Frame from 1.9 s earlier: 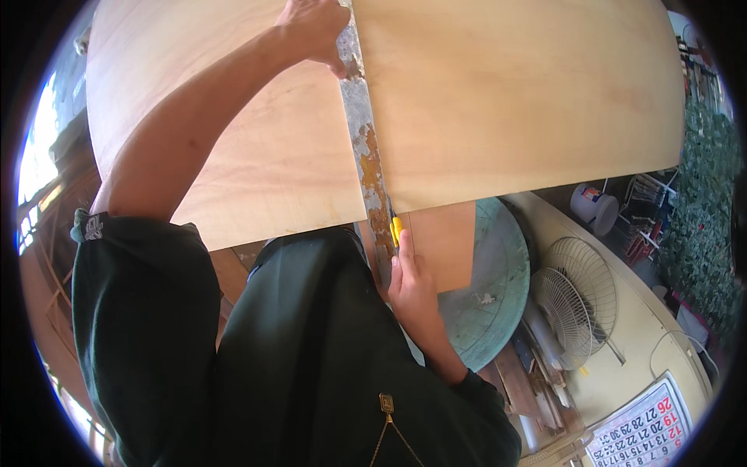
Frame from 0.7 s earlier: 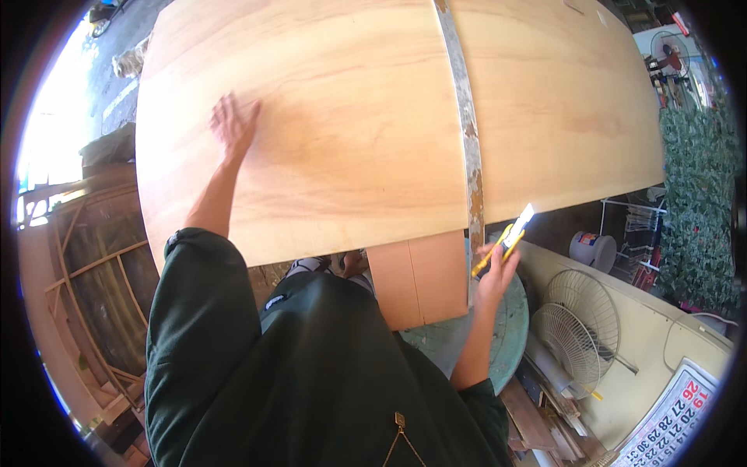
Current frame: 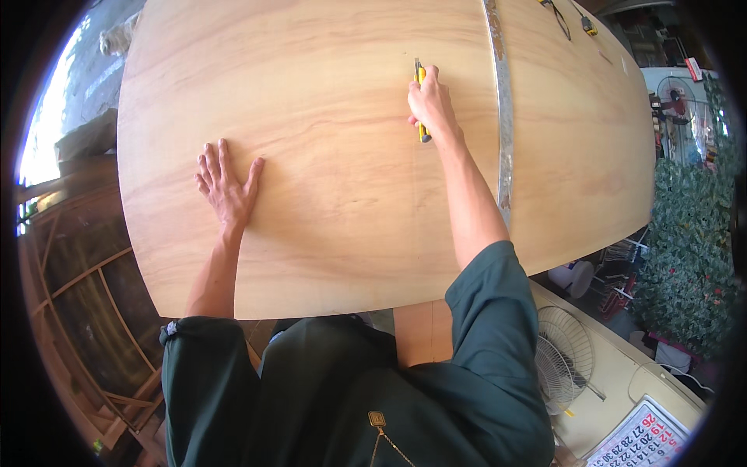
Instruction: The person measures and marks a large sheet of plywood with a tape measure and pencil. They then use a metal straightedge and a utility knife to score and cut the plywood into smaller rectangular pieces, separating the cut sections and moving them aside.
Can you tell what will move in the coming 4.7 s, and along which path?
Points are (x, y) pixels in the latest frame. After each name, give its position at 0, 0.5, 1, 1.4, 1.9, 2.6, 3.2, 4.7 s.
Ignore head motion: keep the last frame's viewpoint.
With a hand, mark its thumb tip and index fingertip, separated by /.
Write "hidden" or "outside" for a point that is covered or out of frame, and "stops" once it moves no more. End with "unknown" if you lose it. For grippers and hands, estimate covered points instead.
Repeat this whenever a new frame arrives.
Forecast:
yellow utility knife: (421, 103) (420, 91) (419, 91) (422, 202) (421, 318) (427, 103) (424, 86) (435, 318)
right hand: (417, 84)/(424, 76) (418, 71)/(422, 65) (424, 79)/(424, 67) (423, 170)/(430, 167) (423, 309)/(431, 305) (423, 79)/(429, 84) (418, 64)/(425, 70) (437, 301)/(444, 295)

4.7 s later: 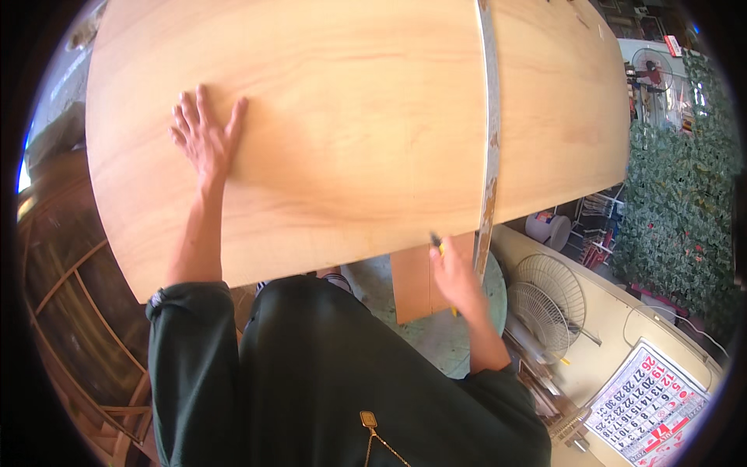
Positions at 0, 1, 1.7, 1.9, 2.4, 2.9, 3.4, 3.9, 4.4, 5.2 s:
yellow utility knife: (440, 252) (413, 15) (428, 150) (426, 223) (428, 276) (460, 210) (474, 199) stops
cut plywood panel: (257, 123) (257, 123) (257, 123) (257, 123) (257, 123) (247, 59) (223, 56) (212, 50) (234, 51) (168, 16)
right hand: (435, 240)/(440, 235) outside/(404, 1) (412, 123)/(420, 125) (415, 200)/(423, 197) (422, 273)/(426, 262) (451, 207)/(470, 189) (354, 188)/(390, 162) (332, 234)/(376, 227) (280, 246)/(283, 228) unknown

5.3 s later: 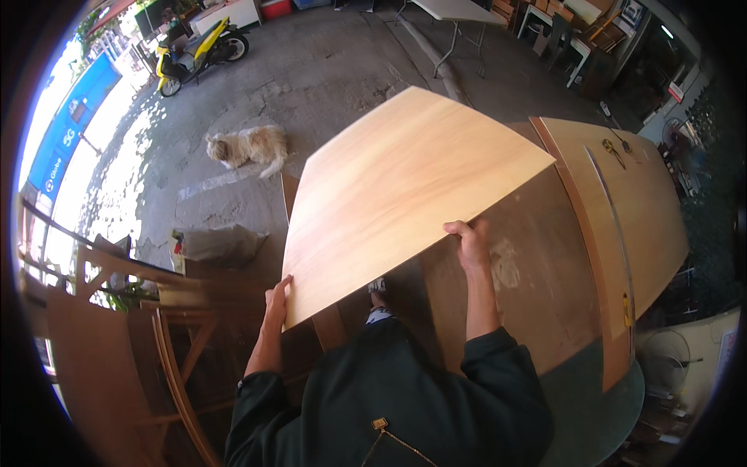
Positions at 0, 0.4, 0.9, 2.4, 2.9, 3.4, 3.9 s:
cut plywood panel: (397, 193) (366, 130) (370, 89) (480, 3) (498, 19) (497, 20) (528, 26)
left hand: (291, 279)/(292, 289) (270, 190)/(277, 200) (256, 73)/(260, 85) outside (470, 4)/outside (473, 6)/outside (548, 71)/(547, 81)
right hand: (448, 228)/(448, 222) (406, 125)/(407, 124) (417, 65)/(420, 77) (486, 123)/(482, 129) (516, 109)/(513, 113) (522, 95)/(519, 100) (551, 80)/(550, 84)

